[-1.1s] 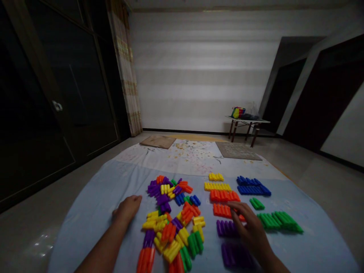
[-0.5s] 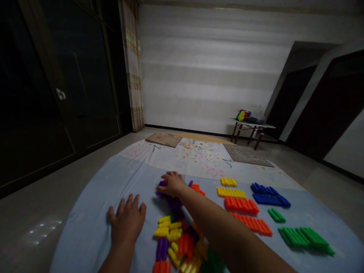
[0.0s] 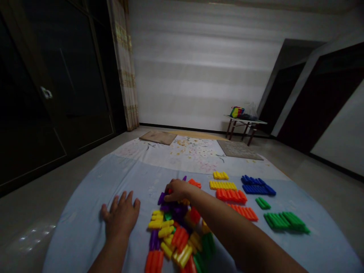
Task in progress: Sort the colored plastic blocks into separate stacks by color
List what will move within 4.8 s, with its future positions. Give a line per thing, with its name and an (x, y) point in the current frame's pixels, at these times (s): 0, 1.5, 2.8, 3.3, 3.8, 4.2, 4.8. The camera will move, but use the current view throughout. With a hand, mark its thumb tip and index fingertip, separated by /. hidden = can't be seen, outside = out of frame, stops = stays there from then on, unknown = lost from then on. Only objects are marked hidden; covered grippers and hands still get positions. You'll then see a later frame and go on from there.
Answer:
purple plastic block: hidden hidden (188, 224) (189, 213) (269, 236) (271, 239) (275, 252)
left hand: (135, 200)/(131, 193) (158, 197)/(159, 197) stops
right hand: (164, 201)/(165, 194) (188, 237)/(179, 220) (199, 220)/(189, 211) (194, 226)/(192, 213) (275, 246)/(262, 233) (274, 250)/(266, 230) (280, 267)/(264, 240)

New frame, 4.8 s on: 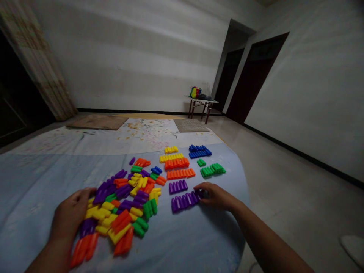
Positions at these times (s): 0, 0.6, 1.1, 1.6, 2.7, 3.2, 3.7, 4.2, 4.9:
purple plastic block: (141, 197) (141, 197) (139, 204) (139, 205) (138, 209) (167, 187) (195, 182) (193, 183) (191, 184)
right hand: (202, 203)/(195, 190) (141, 205)/(139, 196) (140, 211)/(132, 210) (133, 215)/(133, 207) (137, 219)/(131, 216) (167, 197)/(159, 181) (198, 188)/(193, 179) (199, 183)/(195, 182) (197, 183)/(193, 181)

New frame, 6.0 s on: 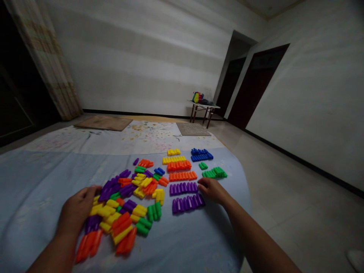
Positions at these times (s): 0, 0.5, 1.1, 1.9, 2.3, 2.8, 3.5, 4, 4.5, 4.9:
yellow plastic block: (160, 196) (160, 196) (160, 198) (154, 187) (154, 186) (165, 158) (166, 158) stops
orange plastic block: (164, 181) (164, 181) (164, 181) (164, 181) (164, 181) (164, 181) (164, 181) (164, 181) (164, 181) (155, 190)
right hand: (200, 186)/(198, 186) (190, 183)/(187, 181) (163, 202)/(157, 196) (156, 192)/(150, 182) (157, 192)/(151, 183) (167, 162)/(163, 155) (165, 161)/(163, 157) (156, 176)/(153, 172) (153, 187)/(147, 179) (153, 193)/(155, 189)

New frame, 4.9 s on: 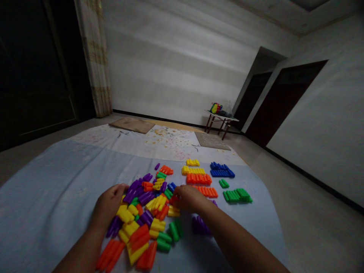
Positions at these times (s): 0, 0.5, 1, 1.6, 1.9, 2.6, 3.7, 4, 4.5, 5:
orange plastic block: (175, 199) (180, 198) (178, 200) (208, 177) (198, 188) (198, 188) (192, 189) stops
yellow plastic block: (173, 212) (173, 212) (173, 212) (173, 212) (173, 212) (173, 212) (175, 206) (181, 192) (195, 165) (193, 163)
right hand: (174, 203)/(175, 198) (185, 197)/(176, 196) (176, 204)/(176, 195) (208, 182)/(205, 174) (197, 192)/(192, 185) (197, 190)/(192, 186) (173, 209)/(177, 199) (180, 198)/(179, 185) (195, 171)/(192, 164) (195, 167)/(190, 163)

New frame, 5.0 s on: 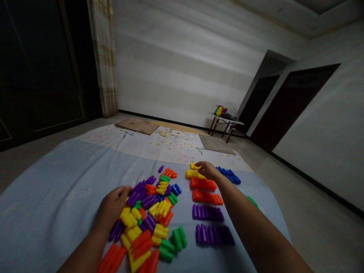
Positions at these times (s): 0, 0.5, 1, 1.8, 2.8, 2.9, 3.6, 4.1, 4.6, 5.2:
yellow plastic block: (165, 208) (165, 208) (165, 208) (180, 209) (188, 161) (186, 165) stops
right hand: (199, 171)/(194, 166) (174, 214)/(159, 207) (182, 208)/(171, 200) (178, 209)/(181, 197) (188, 165)/(187, 160) (187, 167)/(186, 162) (189, 166)/(186, 161) (188, 175)/(185, 169) (194, 165)/(192, 162) (164, 193)/(162, 183)

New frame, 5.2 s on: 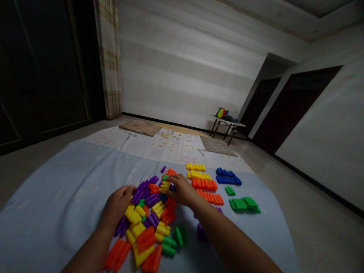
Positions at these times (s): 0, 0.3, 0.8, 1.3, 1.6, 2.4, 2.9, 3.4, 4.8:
yellow plastic block: (165, 187) (166, 188) (166, 195) (182, 195) (184, 203) (206, 170) (206, 169) stops
right hand: (167, 192)/(164, 183) (173, 190)/(168, 189) (173, 199)/(168, 195) (188, 200)/(185, 195) (190, 208)/(186, 199) (210, 174)/(205, 168) (209, 177)/(202, 171) (189, 182)/(183, 179) (184, 201)/(185, 196)

